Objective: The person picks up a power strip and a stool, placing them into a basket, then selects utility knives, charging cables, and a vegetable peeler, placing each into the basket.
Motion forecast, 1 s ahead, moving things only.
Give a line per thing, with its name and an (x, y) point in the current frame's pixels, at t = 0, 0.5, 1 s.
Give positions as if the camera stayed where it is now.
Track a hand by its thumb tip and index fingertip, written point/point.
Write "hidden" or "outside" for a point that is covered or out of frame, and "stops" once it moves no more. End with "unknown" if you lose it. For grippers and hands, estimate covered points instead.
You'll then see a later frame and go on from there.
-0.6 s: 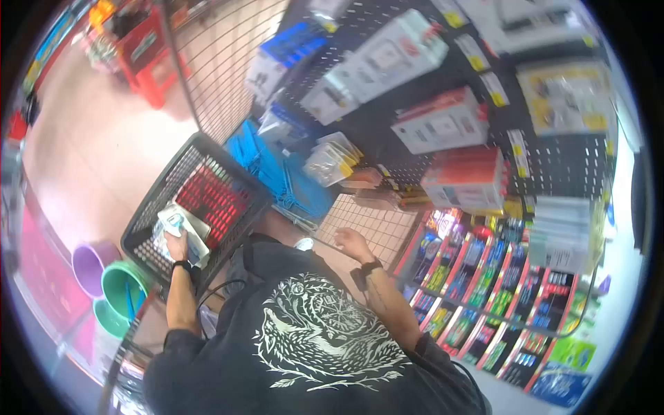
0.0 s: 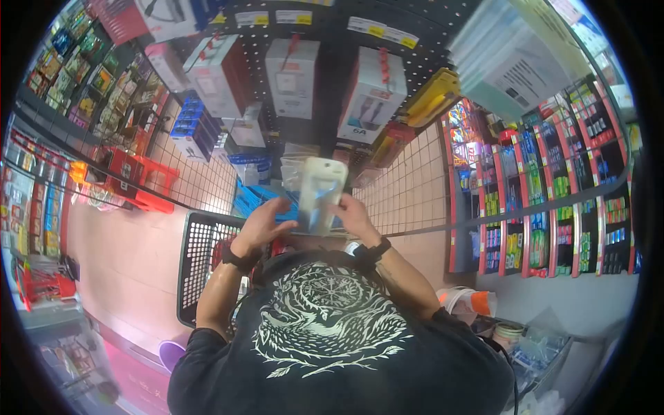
blue vegetable peeler in white card packaging: (322, 194) (338, 171) (343, 172)
left hand: (294, 223)/(287, 205) (271, 235)/(269, 225) (256, 241)/(254, 235)
right hand: (329, 207)/(327, 199) (347, 178)/(348, 174) (350, 180)/(351, 179)

